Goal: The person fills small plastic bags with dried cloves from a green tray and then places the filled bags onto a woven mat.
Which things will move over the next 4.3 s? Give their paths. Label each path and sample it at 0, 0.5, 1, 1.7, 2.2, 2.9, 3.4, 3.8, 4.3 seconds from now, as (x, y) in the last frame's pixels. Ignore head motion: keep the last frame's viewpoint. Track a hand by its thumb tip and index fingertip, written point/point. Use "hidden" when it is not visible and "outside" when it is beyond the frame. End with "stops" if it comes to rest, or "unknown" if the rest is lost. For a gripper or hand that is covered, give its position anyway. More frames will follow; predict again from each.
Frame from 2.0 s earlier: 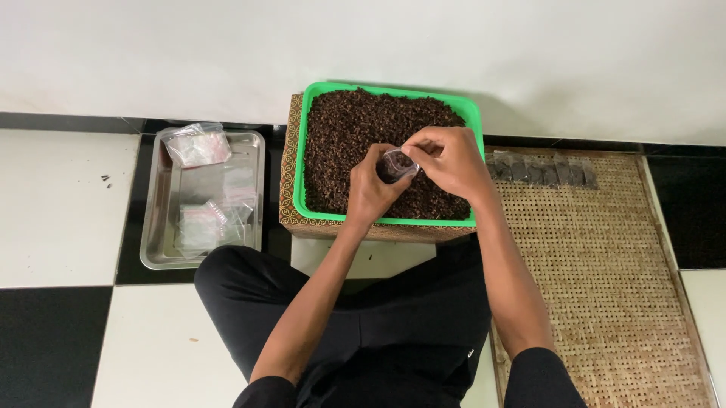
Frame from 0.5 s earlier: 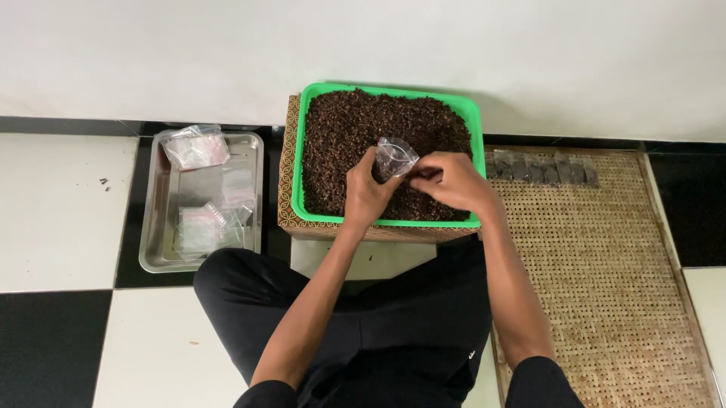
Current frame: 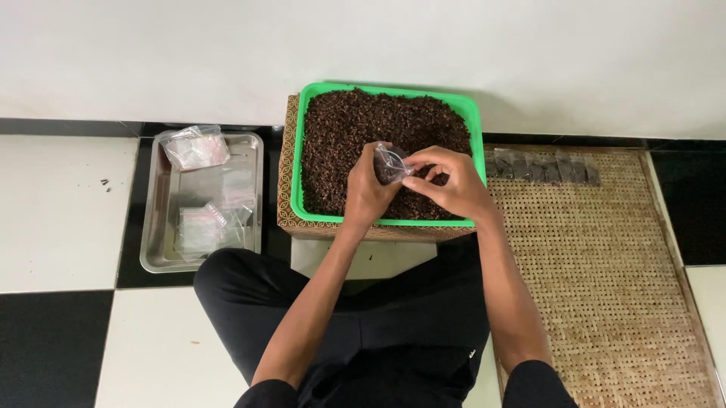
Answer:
left hand: (411, 176)/(390, 147) (387, 154)/(396, 155) (394, 157)/(398, 158) (391, 156)/(394, 153) (417, 179)/(403, 160) (399, 162)/(399, 159) (400, 166)/(397, 160) (407, 171)/(404, 168) (400, 170)/(401, 166)
right hand: (408, 180)/(405, 162) (412, 162)/(411, 158) (412, 159)/(406, 156) (405, 172)/(403, 170) (413, 165)/(412, 162) (422, 167)/(419, 162) (417, 168)/(418, 166) (409, 169)/(409, 167) (407, 171)/(407, 168)

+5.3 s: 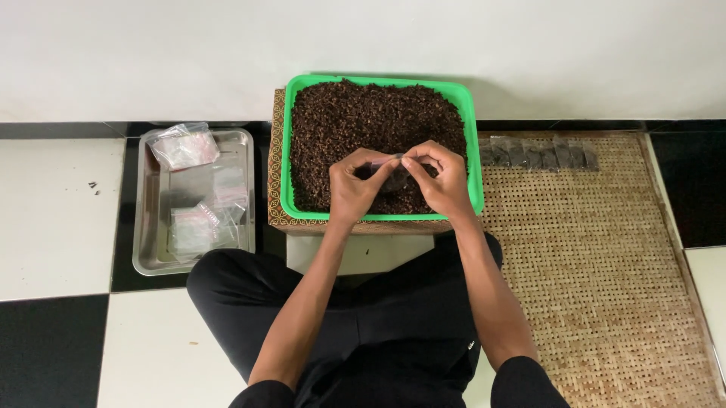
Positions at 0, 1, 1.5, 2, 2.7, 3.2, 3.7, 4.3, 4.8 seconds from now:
small clear plastic bag of cloves: (394, 173) (397, 176) (397, 174) (398, 173) (404, 171) (487, 170) (560, 187) (563, 170) (580, 167)
left hand: (397, 164)/(392, 160) (399, 166)/(395, 163) (393, 164)/(396, 162) (391, 160)/(397, 161) (398, 159)/(399, 155) (476, 163)/(473, 160) (533, 205)/(530, 199) (516, 234)/(518, 233) (517, 236)/(517, 237)
right hand: (402, 160)/(403, 160) (402, 165)/(402, 162) (404, 165)/(405, 160) (408, 166)/(411, 161) (404, 174)/(405, 161) (473, 187)/(484, 164) (566, 194)/(563, 193) (571, 181)/(568, 174) (574, 187)/(578, 185)

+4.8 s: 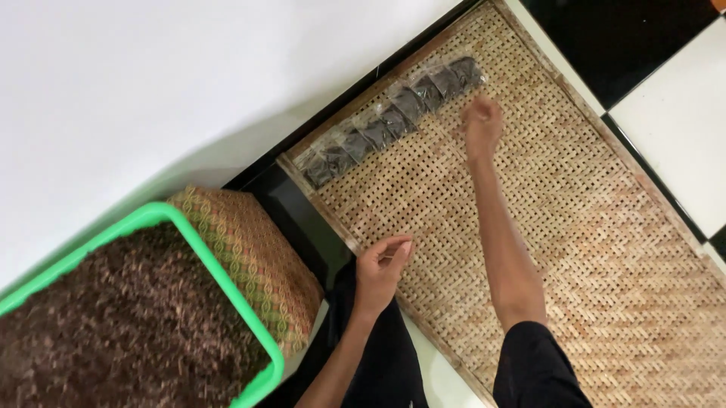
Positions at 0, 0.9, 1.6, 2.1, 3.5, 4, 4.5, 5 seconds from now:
small clear plastic zip bag: hidden hidden (44, 401) outside outside outside outside outside
left hand: (407, 247)/(411, 241) outside outside outside outside outside outside outside
right hand: (471, 105)/(475, 97) outside (35, 404)/(24, 397) (37, 389)/(46, 380) outside outside outside outside

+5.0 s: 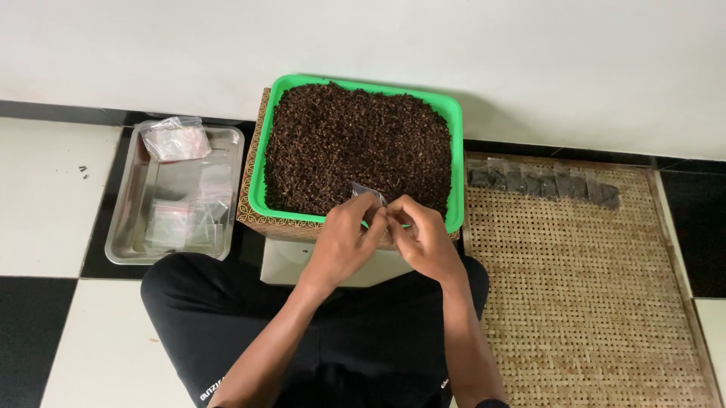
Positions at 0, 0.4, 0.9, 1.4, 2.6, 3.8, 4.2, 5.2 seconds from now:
small clear plastic zip bag: (369, 197) (366, 196) (347, 196) (355, 210) (375, 184) (381, 183) (381, 173) (373, 154)
left hand: (381, 206)/(381, 218) (395, 205)/(386, 220) (371, 212)/(366, 229) (364, 213)/(351, 236) (372, 184)/(378, 161) (394, 204)/(389, 165) (391, 186)/(387, 157) (383, 167)/(373, 140)
right hand: (388, 215)/(383, 226) (402, 208)/(400, 218) (378, 215)/(376, 226) (381, 205)/(385, 216) (392, 175)/(384, 164) (398, 173)/(391, 162) (412, 165)/(408, 147) (404, 161)/(401, 151)

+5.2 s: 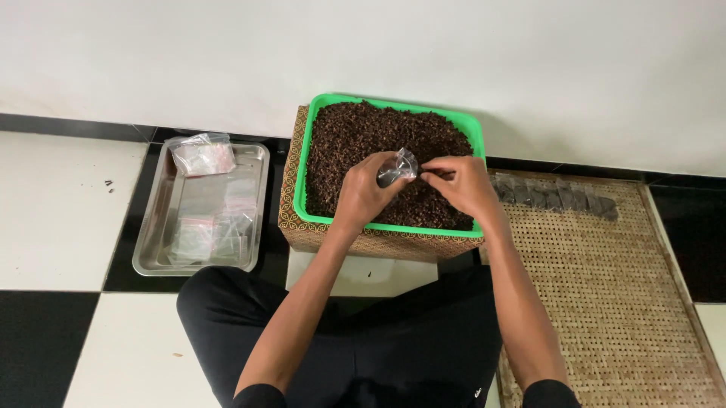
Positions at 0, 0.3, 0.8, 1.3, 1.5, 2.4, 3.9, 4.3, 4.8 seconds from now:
small clear plastic zip bag: (398, 169) (400, 166) (401, 165) (397, 159) (393, 157) (396, 161) (388, 156) (392, 159) (397, 163)
left hand: (408, 180)/(398, 156) (407, 180)/(398, 155) (409, 177)/(399, 154) (407, 173)/(395, 152) (406, 171)/(394, 150) (409, 176)/(394, 152) (403, 164)/(388, 146) (405, 172)/(389, 150) (407, 178)/(392, 156)
right hand: (427, 175)/(423, 166) (422, 155)/(422, 143) (412, 155)/(409, 142) (406, 185)/(401, 170) (407, 195)/(401, 181) (413, 148)/(407, 135) (394, 208)/(392, 175) (416, 189)/(407, 180) (416, 149)/(413, 133)

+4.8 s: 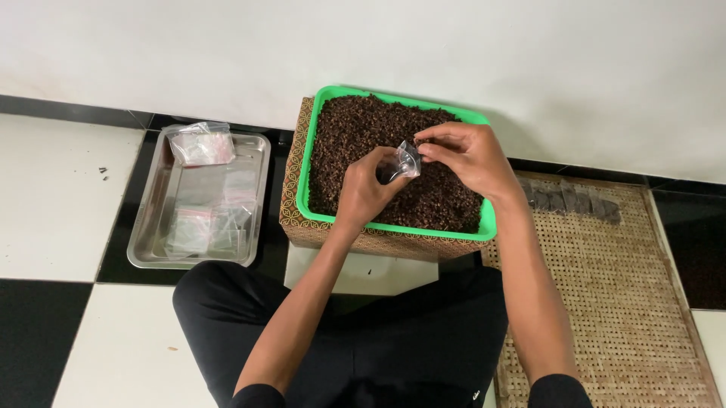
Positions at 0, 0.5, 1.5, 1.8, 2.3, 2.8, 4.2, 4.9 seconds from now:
right hand: (424, 148)/(421, 131) (430, 149)/(409, 135) (416, 203)/(407, 190) (426, 177)/(422, 164) (414, 150)/(407, 134) (422, 147)/(418, 129) (412, 152)/(408, 137) (404, 196)/(399, 172)

